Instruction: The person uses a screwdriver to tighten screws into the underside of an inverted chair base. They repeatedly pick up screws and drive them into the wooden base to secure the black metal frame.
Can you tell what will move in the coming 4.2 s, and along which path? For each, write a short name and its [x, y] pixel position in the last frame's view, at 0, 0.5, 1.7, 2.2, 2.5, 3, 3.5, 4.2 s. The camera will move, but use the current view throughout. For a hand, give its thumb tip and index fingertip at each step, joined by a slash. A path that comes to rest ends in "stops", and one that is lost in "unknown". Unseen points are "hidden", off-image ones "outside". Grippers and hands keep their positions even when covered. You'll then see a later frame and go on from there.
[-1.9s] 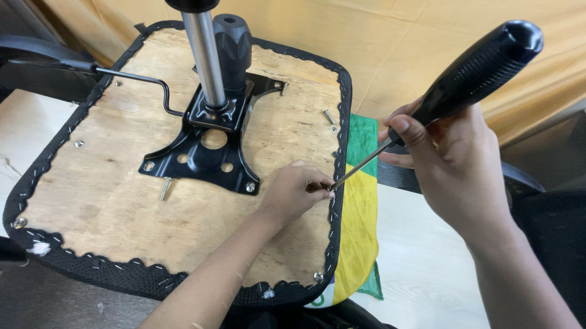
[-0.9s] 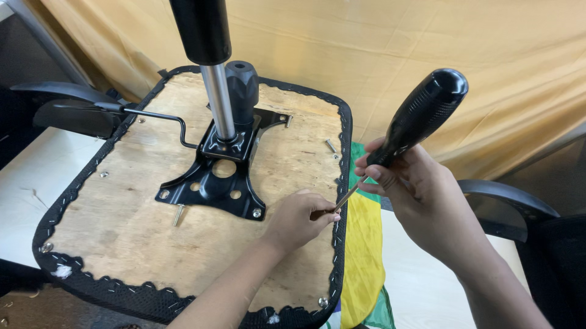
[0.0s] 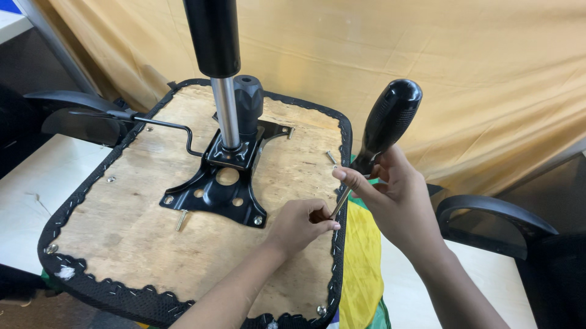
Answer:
black-handled screwdriver: [384, 131] [391, 134] [384, 122] [384, 119] [392, 122] [392, 123] [372, 127] [382, 120]
right hand: [339, 174]/[356, 162] [354, 186]/[346, 187] [346, 186]/[345, 181] [343, 188]/[349, 183] [341, 189]/[351, 184] [336, 188]/[352, 187] [342, 190]/[335, 191] [337, 185]/[350, 186]

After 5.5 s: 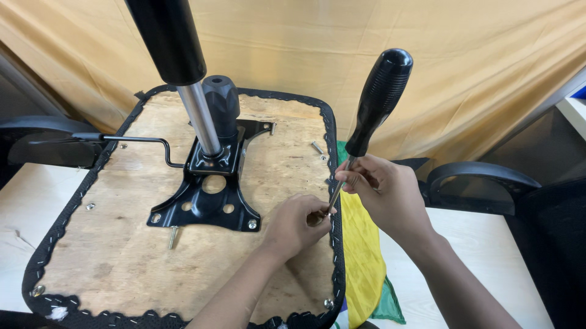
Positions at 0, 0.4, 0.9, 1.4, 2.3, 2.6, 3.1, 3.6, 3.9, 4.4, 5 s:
black-handled screwdriver: [375, 104] [391, 111] [374, 115] [372, 111] [373, 111] [366, 106] [366, 118] [372, 116] [366, 109] [377, 118] [373, 113]
right hand: [343, 177]/[347, 175] [340, 174]/[343, 171] [348, 172]/[341, 170] [333, 177]/[338, 176] [342, 178]/[341, 175] [334, 178]/[346, 169] [348, 176]/[338, 170] [339, 178]/[347, 166] [331, 175]/[339, 167] [344, 176]/[336, 170] [336, 176]/[344, 168]

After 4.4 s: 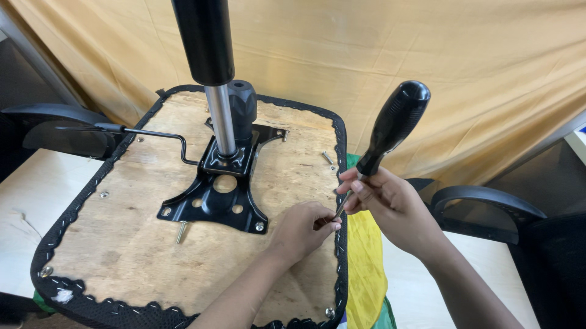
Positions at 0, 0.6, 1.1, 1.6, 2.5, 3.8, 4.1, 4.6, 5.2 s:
black-handled screwdriver: [390, 131] [386, 125] [388, 130] [379, 125] [386, 140] [379, 128] [387, 130] [389, 125] [402, 148]
right hand: [355, 184]/[346, 178] [346, 184]/[354, 177] [358, 187]/[351, 181] [341, 188]/[345, 179] [345, 194]/[347, 193] [347, 180]/[340, 181] [353, 186]/[348, 186] [346, 182]/[349, 173] [358, 198]/[361, 191]

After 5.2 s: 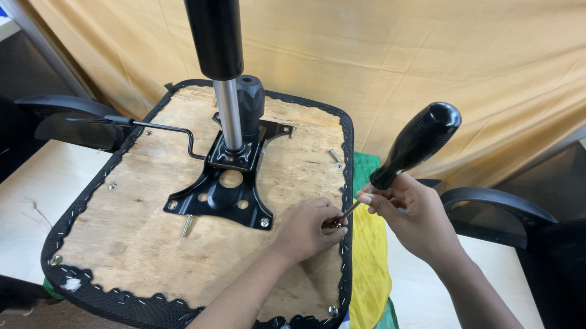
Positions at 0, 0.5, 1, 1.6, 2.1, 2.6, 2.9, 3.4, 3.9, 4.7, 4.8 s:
black-handled screwdriver: [411, 147] [411, 126] [413, 150] [390, 134] [396, 138] [397, 130] [401, 137] [406, 132] [396, 128] [407, 133] [404, 133]
right hand: [365, 196]/[368, 189] [361, 183]/[368, 184] [363, 193]/[358, 196] [350, 184]/[348, 189] [359, 193]/[358, 190] [356, 185]/[355, 176] [362, 185]/[359, 177] [362, 176]/[355, 182] [358, 182]/[360, 181] [366, 184]/[361, 182] [362, 185]/[363, 181]

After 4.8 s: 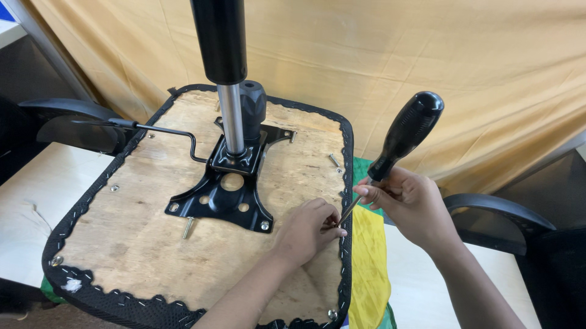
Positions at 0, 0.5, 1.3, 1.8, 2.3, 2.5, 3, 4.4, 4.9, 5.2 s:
black-handled screwdriver: [403, 137] [399, 132] [392, 138] [402, 153] [415, 142] [418, 151] [405, 145] [392, 141] [394, 147] [381, 152]
right hand: [362, 188]/[363, 184] [364, 188]/[359, 185] [357, 191]/[351, 182] [359, 200]/[363, 196] [370, 185]/[366, 175] [372, 194]/[371, 188] [353, 186]/[364, 182] [370, 176]/[365, 151] [358, 181]/[360, 159] [362, 186]/[353, 172]

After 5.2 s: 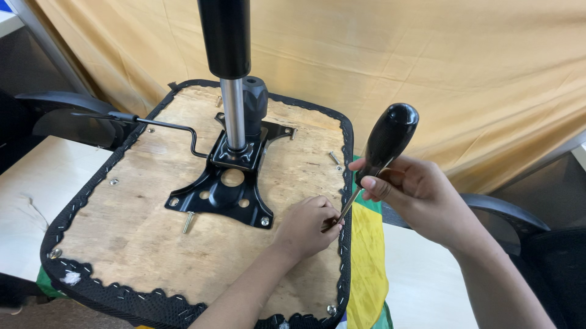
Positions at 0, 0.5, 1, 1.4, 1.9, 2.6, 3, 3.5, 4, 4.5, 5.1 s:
black-handled screwdriver: [383, 149] [394, 138] [401, 140] [391, 147] [389, 149] [394, 143] [397, 141] [393, 143] [382, 144] [377, 142] [377, 143]
right hand: [364, 182]/[354, 168] [361, 172]/[362, 159] [371, 174]/[367, 149] [373, 177]/[361, 164] [357, 181]/[365, 158] [366, 176]/[370, 155] [370, 174]/[361, 158] [372, 175]/[365, 160] [358, 178]/[360, 158] [350, 175]/[362, 157] [359, 173]/[347, 154]

